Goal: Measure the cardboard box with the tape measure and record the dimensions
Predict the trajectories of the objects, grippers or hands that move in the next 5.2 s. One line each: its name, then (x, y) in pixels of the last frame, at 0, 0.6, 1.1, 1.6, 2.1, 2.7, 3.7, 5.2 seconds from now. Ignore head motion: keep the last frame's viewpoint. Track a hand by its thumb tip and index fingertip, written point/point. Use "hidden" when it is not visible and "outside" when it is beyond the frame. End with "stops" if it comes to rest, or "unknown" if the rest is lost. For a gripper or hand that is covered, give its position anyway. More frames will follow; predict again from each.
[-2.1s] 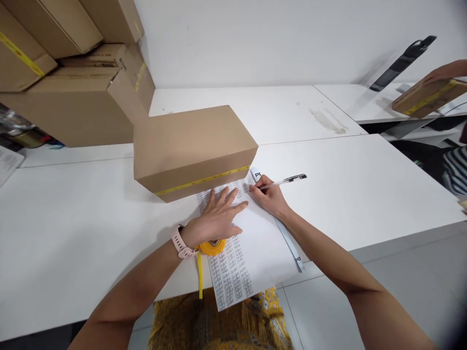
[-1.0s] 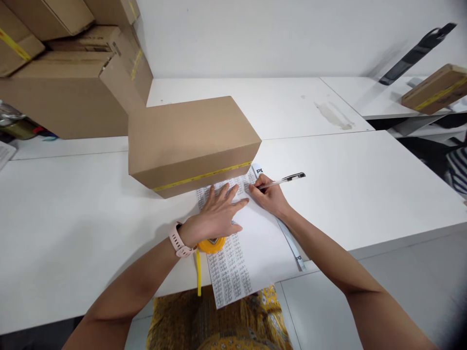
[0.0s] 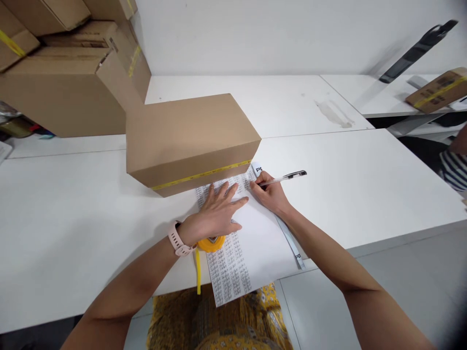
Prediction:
yellow tape measure: (210, 243) (210, 243) (210, 243) (210, 243) (210, 243) (210, 243) (210, 243) (59, 139)
black and clear pen: (280, 179) (280, 179) (281, 178) (282, 177) (282, 176) (282, 176) (271, 211) (237, 321)
right hand: (250, 183)/(259, 187) (250, 184)/(260, 187) (250, 183)/(259, 186) (251, 183)/(260, 186) (253, 183)/(260, 186) (254, 182)/(261, 185) (260, 190)/(246, 191) (239, 108)/(249, 113)

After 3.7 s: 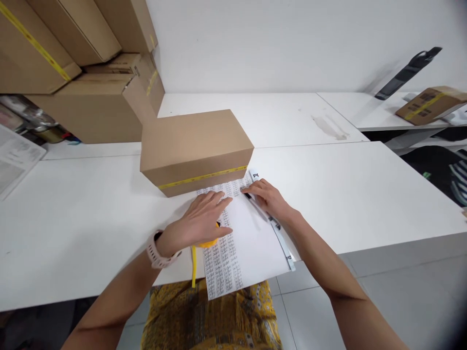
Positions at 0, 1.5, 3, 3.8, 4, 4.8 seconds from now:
yellow tape measure: (209, 240) (93, 143) (198, 243) (217, 217) (215, 203) (203, 215)
black and clear pen: (263, 211) (218, 262) stops
left hand: (227, 229)/(231, 202) (93, 134)/(106, 130) (198, 253)/(220, 212) (218, 201)/(232, 188) (216, 186)/(229, 179) (213, 219)/(203, 181)
right hand: (256, 193)/(242, 194) (236, 121)/(245, 125) (201, 91)/(202, 108) (190, 109)/(189, 115) (190, 111)/(188, 115) (199, 95)/(199, 91)

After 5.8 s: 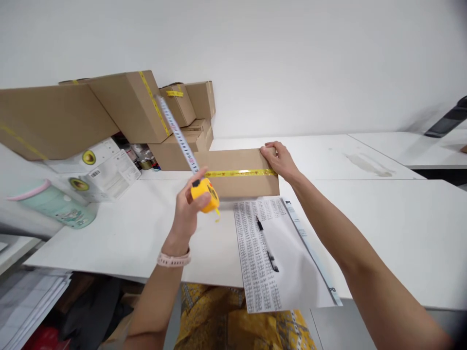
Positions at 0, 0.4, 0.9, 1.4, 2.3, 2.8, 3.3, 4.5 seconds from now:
brown cardboard box with yellow tape stripe: (238, 173) (234, 164) (234, 163) (234, 164) (234, 179) stops
yellow tape measure: (205, 195) (236, 231) (236, 236) (239, 236) (249, 305) (252, 294) (225, 212) (220, 173)
black and clear pen: (267, 244) (267, 244) (267, 244) (267, 244) (267, 244) (267, 244) (267, 238) (312, 202)
left hand: (213, 192)/(209, 171) (242, 234)/(250, 207) (241, 242)/(249, 214) (247, 244)/(250, 220) (258, 344)/(262, 278) (262, 329)/(244, 253) (239, 228)/(222, 193) (293, 253)/(292, 227)
right hand: (263, 145)/(265, 149) (260, 141)/(252, 141) (249, 147)/(238, 139) (250, 147)/(238, 140) (272, 174)/(262, 166) (270, 239)/(261, 234) (260, 234)/(265, 230) (305, 191)/(293, 197)

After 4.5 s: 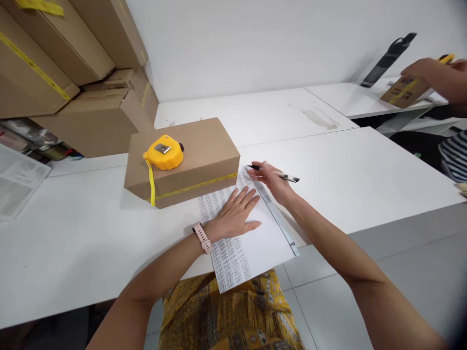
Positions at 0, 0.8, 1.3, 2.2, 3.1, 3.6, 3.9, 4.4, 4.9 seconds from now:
right hand: (267, 160)/(256, 168) (251, 176)/(257, 181) (250, 179)/(258, 182) (251, 179)/(259, 183) stops

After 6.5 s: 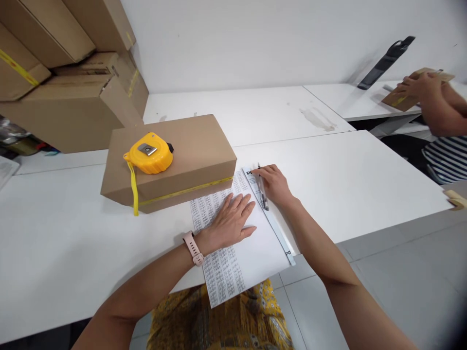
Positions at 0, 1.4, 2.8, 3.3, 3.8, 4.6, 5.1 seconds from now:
yellow tape measure: (151, 155) (216, 261) (46, 164) (79, 154) (71, 156) (196, 216) (184, 229)
black and clear pen: (262, 189) (270, 207) stops
left hand: (256, 226)/(254, 204) (238, 313)/(215, 253) (12, 157)/(20, 150) (55, 146)/(66, 140) (36, 146)/(56, 140) (176, 209)/(195, 213) (156, 244)/(181, 226)
right hand: (264, 176)/(252, 172) (299, 249)/(288, 223) (225, 123)/(232, 136) (206, 132)/(216, 138) (210, 129)/(218, 139) (156, 116)/(175, 121) (169, 96)/(181, 112)

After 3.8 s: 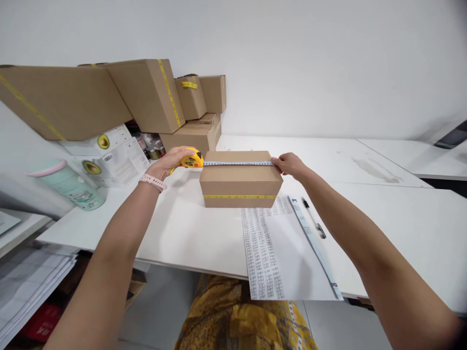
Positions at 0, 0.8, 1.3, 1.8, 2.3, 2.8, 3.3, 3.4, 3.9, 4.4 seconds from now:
brown cardboard box with yellow tape stripe: (241, 179) (241, 179) (241, 179) (244, 179) (247, 164) (246, 165) (246, 163) (246, 163) (245, 170) (250, 178)
yellow tape measure: (191, 159) (258, 210) (247, 216) (203, 206) (212, 193) (248, 236) (253, 235) (253, 235) (252, 254) (253, 266)
left hand: (197, 151)/(197, 150) (263, 189)/(266, 201) (253, 202)/(256, 206) (208, 199)/(204, 192) (223, 188)/(220, 179) (259, 231)/(259, 220) (264, 233)/(259, 221) (265, 233)/(259, 222) (264, 260)/(259, 234) (266, 275)/(260, 245)
right hand: (272, 158)/(278, 166) (243, 146)/(252, 150) (254, 136)/(255, 146) (285, 171)/(279, 163) (270, 137)/(270, 146) (268, 141)/(256, 138) (263, 142)/(251, 140) (262, 142)/(252, 140) (256, 148)/(255, 145) (266, 188)/(267, 177)

